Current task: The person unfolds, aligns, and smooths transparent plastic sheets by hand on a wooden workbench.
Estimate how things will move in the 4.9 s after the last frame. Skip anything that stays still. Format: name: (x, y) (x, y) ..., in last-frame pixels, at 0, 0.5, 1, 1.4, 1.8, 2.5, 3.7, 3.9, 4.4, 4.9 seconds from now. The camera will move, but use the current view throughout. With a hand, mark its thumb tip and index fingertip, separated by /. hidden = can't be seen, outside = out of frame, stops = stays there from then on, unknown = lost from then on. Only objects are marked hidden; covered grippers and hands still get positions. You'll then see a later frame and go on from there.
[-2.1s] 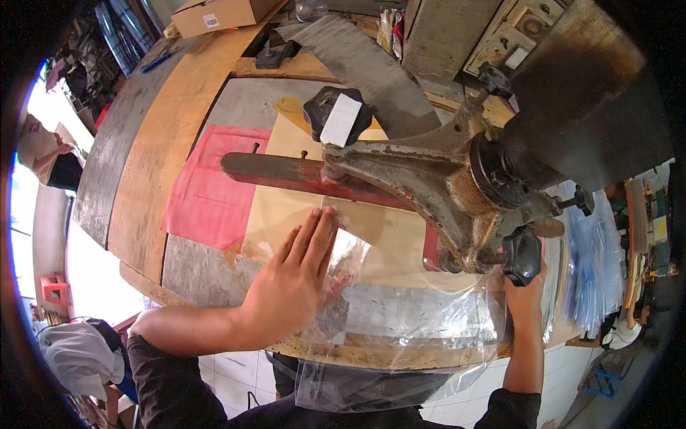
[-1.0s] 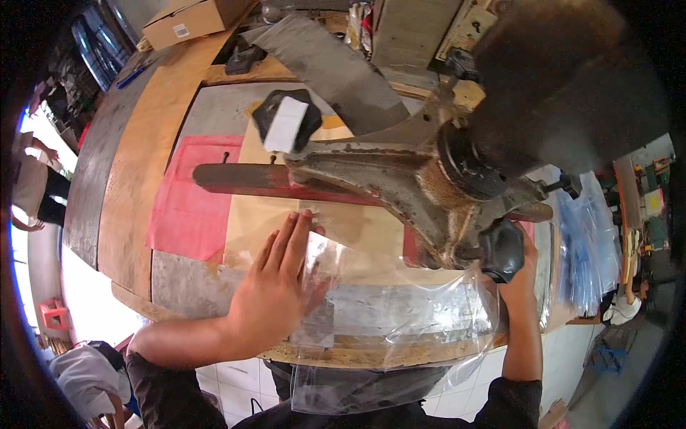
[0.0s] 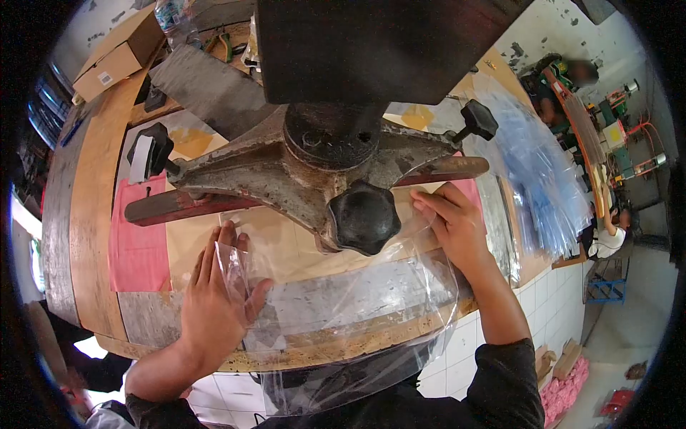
transparent plastic sleeve: (345, 304) (344, 303) (339, 301) (343, 294) (349, 288) stops
left hand: (261, 283)/(236, 238) (261, 284)/(239, 238) (263, 289)/(237, 241) (262, 294)/(236, 248) (194, 324)/(188, 305) (169, 322)/(168, 308) (170, 321)/(172, 316) (171, 322)/(173, 317) (173, 320)/(171, 312) (173, 319)/(170, 312)
right hand: (422, 211)/(416, 193) (425, 216)/(415, 198) (427, 217)/(415, 197) (435, 221)/(428, 206) (464, 256)/(464, 247) (481, 256)/(482, 250) (483, 259)/(487, 267) stops

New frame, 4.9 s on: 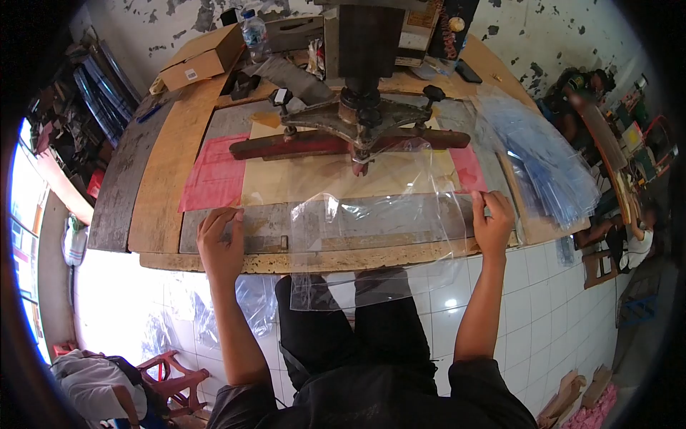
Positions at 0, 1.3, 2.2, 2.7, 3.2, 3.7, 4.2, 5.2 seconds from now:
transparent plastic sleeve: (375, 225) (374, 218) (384, 236) (372, 243) stops
left hand: (238, 217)/(236, 214) (241, 218)/(238, 218) (301, 233)/(302, 232) (287, 237)/(268, 187) (292, 236)/(280, 200) (292, 238)/(278, 195) (290, 234)/(274, 191) (285, 223)/(271, 191)
right hand: (475, 193)/(480, 200) (437, 158)/(432, 155) (476, 205)/(476, 189) (466, 206)/(467, 190) (470, 207)/(471, 193) (473, 208)/(474, 195) (473, 210)/(475, 196) (470, 216)/(472, 199)

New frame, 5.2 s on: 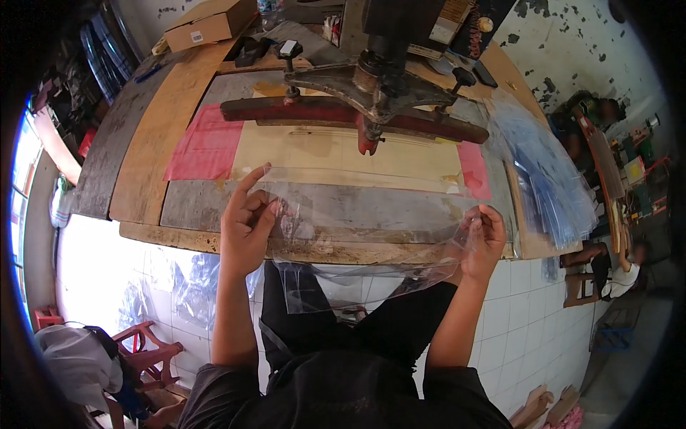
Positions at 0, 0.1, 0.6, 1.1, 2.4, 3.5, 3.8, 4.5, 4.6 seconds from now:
transparent plastic sleeve: (367, 238) (367, 238) (375, 249) (379, 287) (360, 315) (330, 310) (332, 316) (353, 324) (352, 324)
left hand: (276, 205)/(265, 167) (275, 204)/(262, 166) (332, 267)/(286, 190) (394, 384)/(418, 316) (383, 395)/(412, 331) (355, 340)/(376, 322) (361, 342)/(371, 328) (364, 316)/(358, 309) (360, 310)/(356, 305)
right hand: (474, 222)/(478, 206) (474, 222)/(478, 205) (472, 216)/(471, 198) (482, 272)/(486, 248) (398, 331)/(432, 276) (368, 334)/(371, 283) (370, 338)/(359, 303) (376, 326)/(374, 296) (374, 329)/(376, 289)

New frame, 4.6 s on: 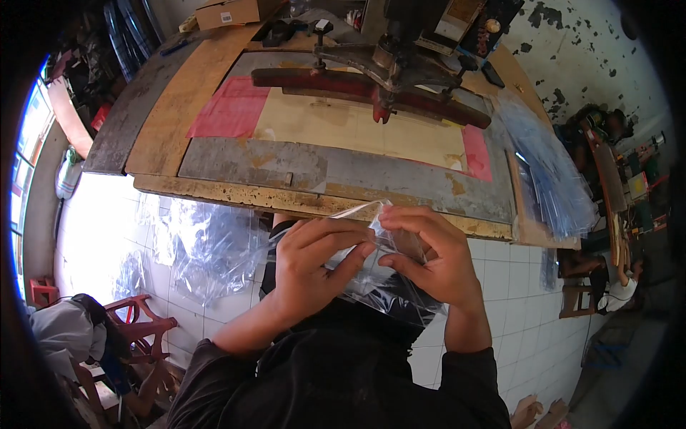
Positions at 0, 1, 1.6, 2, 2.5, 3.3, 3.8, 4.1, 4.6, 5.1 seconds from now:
transparent plastic sleeve: (359, 260) (355, 250) (364, 246) (367, 246) (368, 245) (367, 237) (370, 234) (372, 232) (391, 232) (384, 233)
left hand: (368, 247)/(365, 238) (367, 249)/(369, 240) (358, 239)/(351, 229) (359, 239)/(356, 230) (359, 245)/(359, 233) (367, 240)/(365, 230) (370, 243)/(365, 232) (375, 245)/(366, 228) (311, 214)/(315, 208) (311, 209)/(306, 190)
right hand: (379, 267)/(384, 225) (380, 258)/(379, 228) (395, 234)/(403, 217) (403, 228)/(411, 219) (400, 236)/(406, 224) (406, 236)/(412, 224) (409, 231)/(413, 220) (417, 224)/(421, 217) (472, 199)/(470, 200) (464, 201)/(462, 205)

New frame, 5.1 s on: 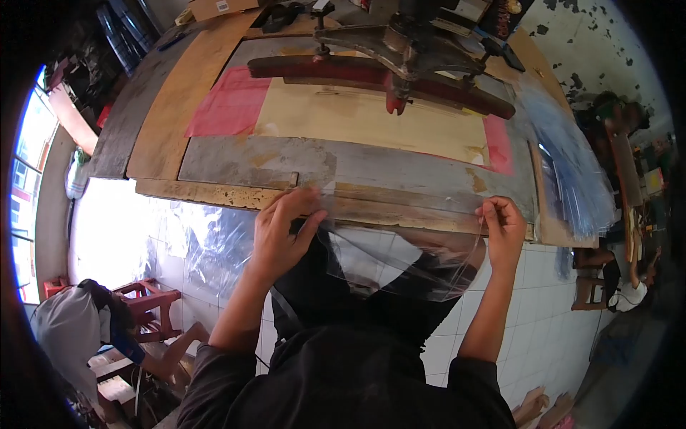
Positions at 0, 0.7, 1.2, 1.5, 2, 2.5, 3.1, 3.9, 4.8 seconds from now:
transparent plastic sleeve: (399, 238) (402, 225) (401, 219) (399, 216) (399, 233) (428, 249) (432, 270) (417, 278) (392, 150)
left hand: (319, 213)/(312, 193) (330, 180)/(324, 161) (329, 174)/(328, 155) (327, 170)/(327, 153) (314, 176)/(306, 164) (451, 301)/(470, 279) (426, 299)/(435, 301) (399, 291)/(395, 291) (246, 175)/(257, 158)
right hand: (486, 201)/(484, 205) (499, 191)/(494, 194) (495, 191)/(491, 194) (491, 195)/(490, 196) (483, 210)/(484, 210) (458, 311)/(480, 307) (459, 307)/(479, 264) (445, 289)/(458, 271) (455, 286)/(463, 255)

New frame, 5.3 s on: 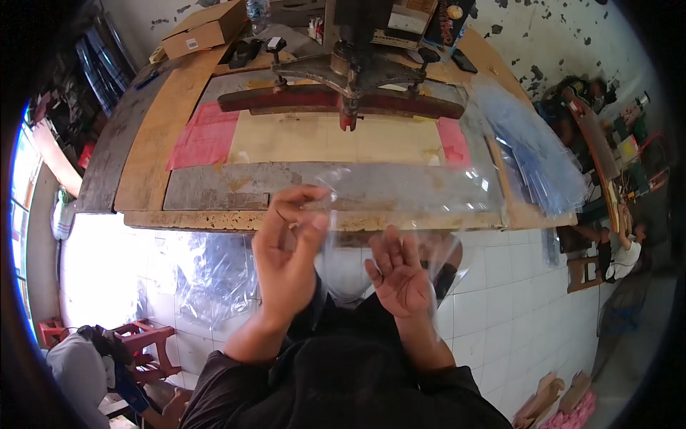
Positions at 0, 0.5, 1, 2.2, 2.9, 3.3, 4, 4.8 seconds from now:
transparent plastic sleeve: (397, 231) (454, 266) (449, 265) (448, 257) (445, 253) (438, 251) (424, 243) (367, 208)
left hand: (312, 217)/(310, 221) (387, 283)/(374, 275) (382, 280)/(374, 282) (381, 272)/(378, 276) (380, 272)/(369, 269) (375, 269)/(363, 269) (351, 238)/(338, 239) (295, 200)/(288, 201)
right hand: (424, 281)/(401, 228) (432, 287)/(413, 242) (458, 285)/(436, 228) (455, 270)/(430, 216) (456, 270)/(429, 211) (458, 266)/(416, 212) (444, 227)/(381, 202) (379, 331)/(371, 308)

